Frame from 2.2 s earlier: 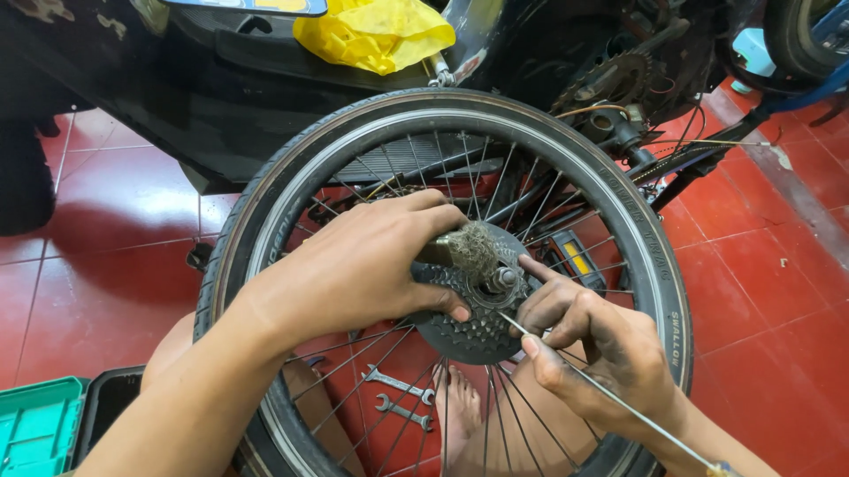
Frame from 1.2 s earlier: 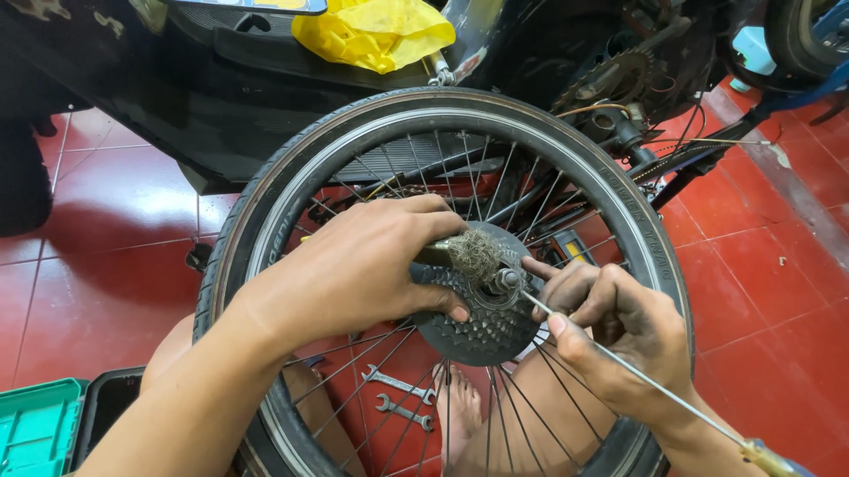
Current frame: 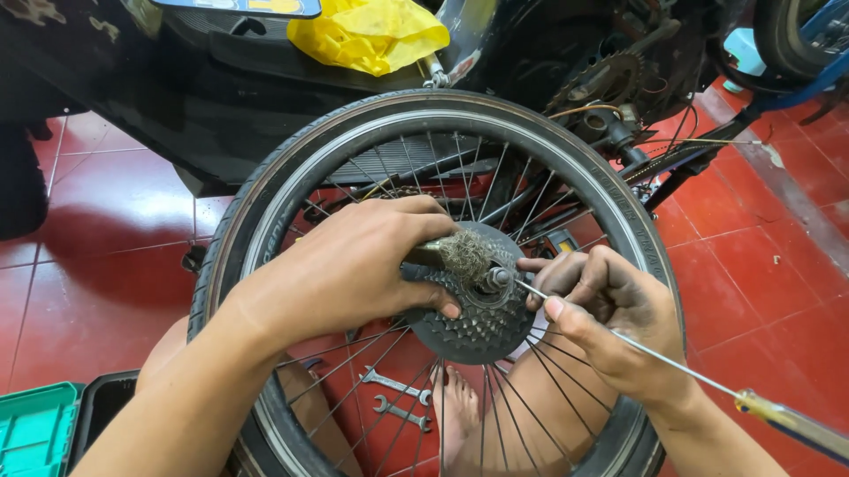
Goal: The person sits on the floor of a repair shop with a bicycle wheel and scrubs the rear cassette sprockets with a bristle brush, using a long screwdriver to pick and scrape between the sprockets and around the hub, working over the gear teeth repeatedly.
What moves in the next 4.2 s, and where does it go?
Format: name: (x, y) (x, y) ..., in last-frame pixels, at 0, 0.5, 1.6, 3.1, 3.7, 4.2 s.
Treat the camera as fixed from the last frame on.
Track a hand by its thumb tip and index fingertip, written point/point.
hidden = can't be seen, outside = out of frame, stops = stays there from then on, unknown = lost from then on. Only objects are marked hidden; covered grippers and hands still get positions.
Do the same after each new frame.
long yellow-handled screwdriver: (690, 372) (684, 384) (699, 363) (692, 383) (695, 388) (663, 405)
left hand: (443, 318)/(450, 252) (444, 317)/(450, 249) (446, 319)/(444, 253) (436, 326)/(430, 261) (437, 326)/(448, 243) (431, 321)/(432, 264)
right hand: (551, 308)/(585, 311) (544, 317)/(583, 317) (554, 316)/(586, 315) (549, 329)/(582, 327) (548, 336)/(583, 337) (537, 348)/(569, 350)

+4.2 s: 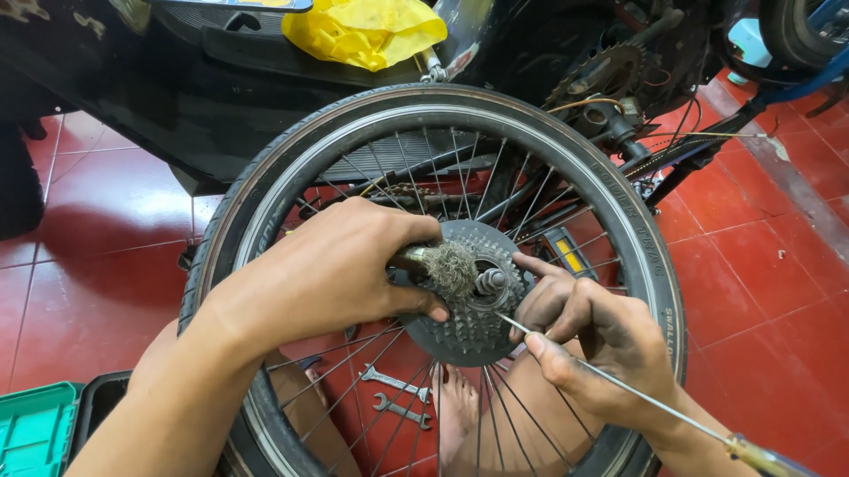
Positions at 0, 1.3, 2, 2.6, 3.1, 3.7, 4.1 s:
long yellow-handled screwdriver: (663, 407) (628, 416) (629, 419) (620, 420) (615, 412) (652, 401) (650, 406)
left hand: (427, 321)/(428, 263) (433, 324)/(450, 242) (433, 324)/(448, 243) (436, 324)/(444, 243) (448, 323)/(425, 264) (412, 282)/(440, 239) (414, 279)/(437, 237)
right hand: (534, 348)/(567, 350) (531, 368)/(561, 372) (527, 367)/(558, 371) (525, 370)/(555, 374) (531, 362)/(559, 366) (545, 341)/(575, 338) (535, 347)/(566, 346)

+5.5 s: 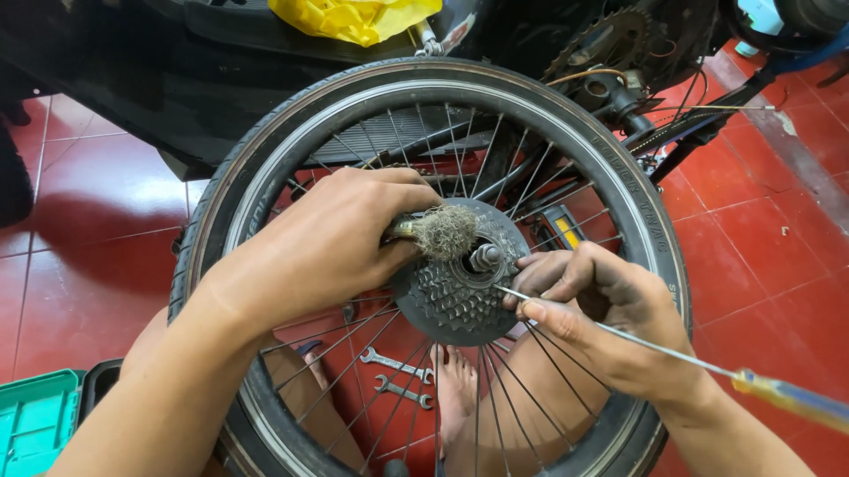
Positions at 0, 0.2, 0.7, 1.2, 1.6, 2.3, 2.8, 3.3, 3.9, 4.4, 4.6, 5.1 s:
long yellow-handled screwdriver: (685, 358) (692, 349) (693, 358) (697, 295) (699, 284) (666, 383) (695, 318) (697, 329) (699, 349) (699, 350) (696, 353) (693, 342)
left hand: (406, 252)/(433, 214) (408, 256)/(431, 216) (407, 257)/(436, 217) (413, 252)/(436, 213) (418, 254)/(435, 215) (429, 266)/(430, 219) (413, 259)/(434, 214) (432, 267)/(430, 218) (421, 266)/(430, 219) (426, 269)/(432, 219) (425, 268)/(431, 218) (415, 265)/(433, 219)
right hand: (535, 317)/(567, 313) (533, 317)/(566, 313) (538, 312)/(571, 307) (539, 291)/(564, 291) (545, 286)/(574, 286) (529, 313)/(537, 292) (537, 310)/(538, 295) (533, 315)/(544, 309) (538, 306)/(549, 303) (539, 296)/(547, 292) (539, 302)/(548, 299) (536, 279)/(542, 277)

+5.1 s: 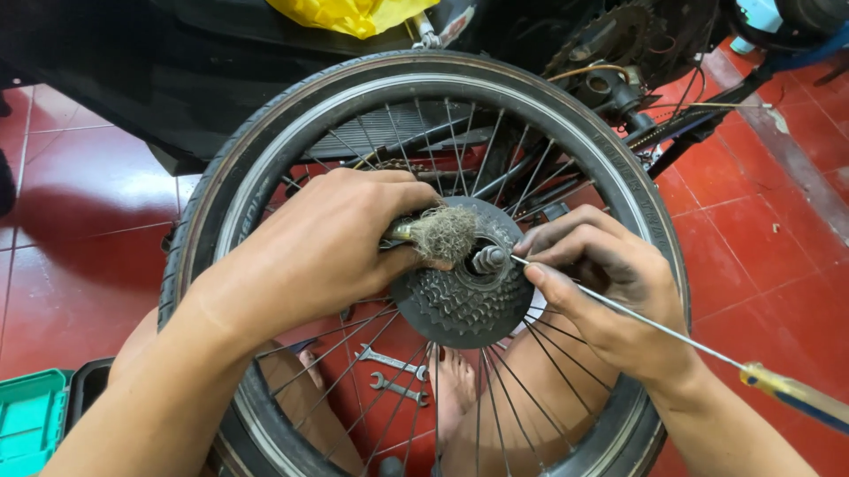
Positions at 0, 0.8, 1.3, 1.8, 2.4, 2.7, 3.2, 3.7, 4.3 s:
long yellow-handled screwdriver: (690, 342) (688, 374) (689, 367) (684, 371) (684, 374) (661, 381) (671, 378) (680, 378) (696, 353)
left hand: (409, 265)/(427, 218) (408, 266)/(425, 220) (407, 267)/(422, 217) (407, 264)/(419, 223) (411, 272)/(422, 221) (434, 292)/(421, 213) (410, 279)/(448, 223) (416, 279)/(451, 223) (419, 280)/(450, 223)
right hand: (532, 278)/(538, 277) (532, 313)/(542, 307) (528, 308)/(537, 305) (528, 314)/(544, 307) (534, 307)/(548, 299) (531, 306)/(544, 303) (527, 308)/(540, 305) (525, 311)/(535, 308) (539, 292)/(552, 298)

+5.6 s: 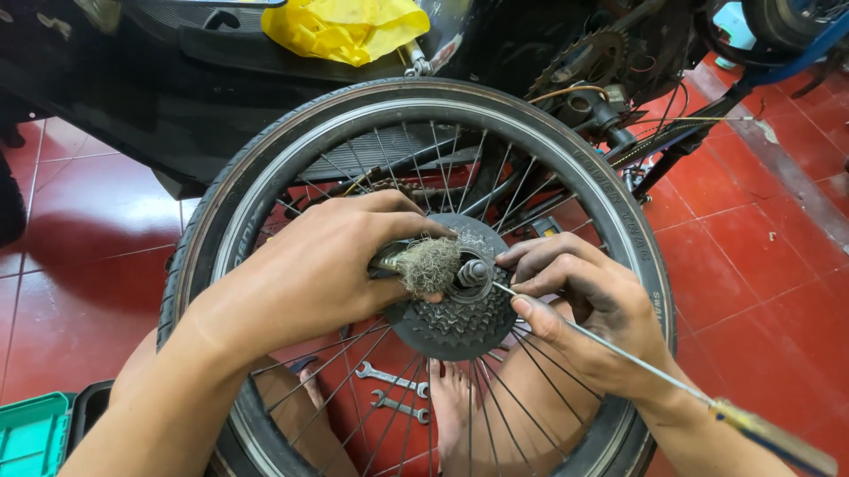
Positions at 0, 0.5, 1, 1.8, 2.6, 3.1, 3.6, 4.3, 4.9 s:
worn bristle brush: (419, 264) (420, 267) (423, 264) (412, 274) (416, 283) (413, 277) (414, 280) (412, 282) (404, 260)
long yellow-handled screwdriver: (670, 379) (685, 344) (598, 396) (683, 295) (659, 348) (685, 341) (681, 329) (673, 363) (595, 402)
left hand: (403, 295)/(437, 238) (398, 298)/(439, 239) (399, 290)/(435, 234) (384, 296)/(414, 244) (386, 305)/(433, 246) (384, 302)/(430, 239) (392, 308)/(427, 244) (392, 303)/(425, 244) (383, 290)/(410, 241)
right hand: (518, 313)/(525, 310) (525, 303)/(533, 304) (508, 306)/(520, 294) (509, 313)/(539, 305) (506, 341)/(510, 334) (520, 327)/(539, 322) (516, 324)/(539, 319) (500, 335)/(507, 325) (485, 343)/(483, 323)

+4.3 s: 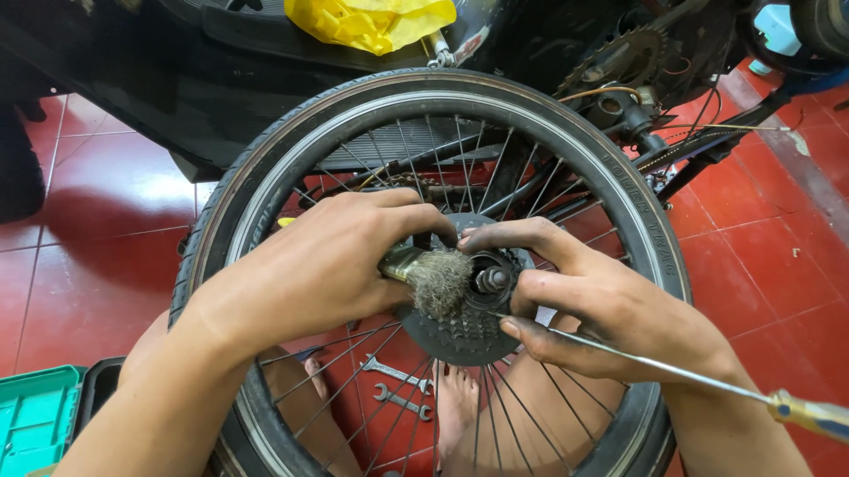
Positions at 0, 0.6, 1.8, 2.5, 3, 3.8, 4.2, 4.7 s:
worn bristle brush: (428, 277) (421, 255) (417, 250) (414, 261) (416, 251) (420, 264) stops
long yellow-handled screwdriver: (698, 379) (613, 413) (607, 406) (703, 378) (621, 403) (557, 417) (672, 403) (709, 332)
left hand: (407, 297)/(444, 239) (399, 284)/(429, 236) (391, 275)/(413, 247) (398, 290)/(412, 262) (398, 282)/(424, 232) (416, 311)/(420, 265) (421, 320)/(419, 257) (419, 321)/(424, 253)
right hand: (517, 337)/(524, 327) (500, 344)/(500, 324) (500, 337)/(499, 319) (519, 335)/(534, 330) (481, 338)/(496, 319) (472, 339)/(484, 323) (525, 334)/(543, 334) (540, 310)/(545, 305)

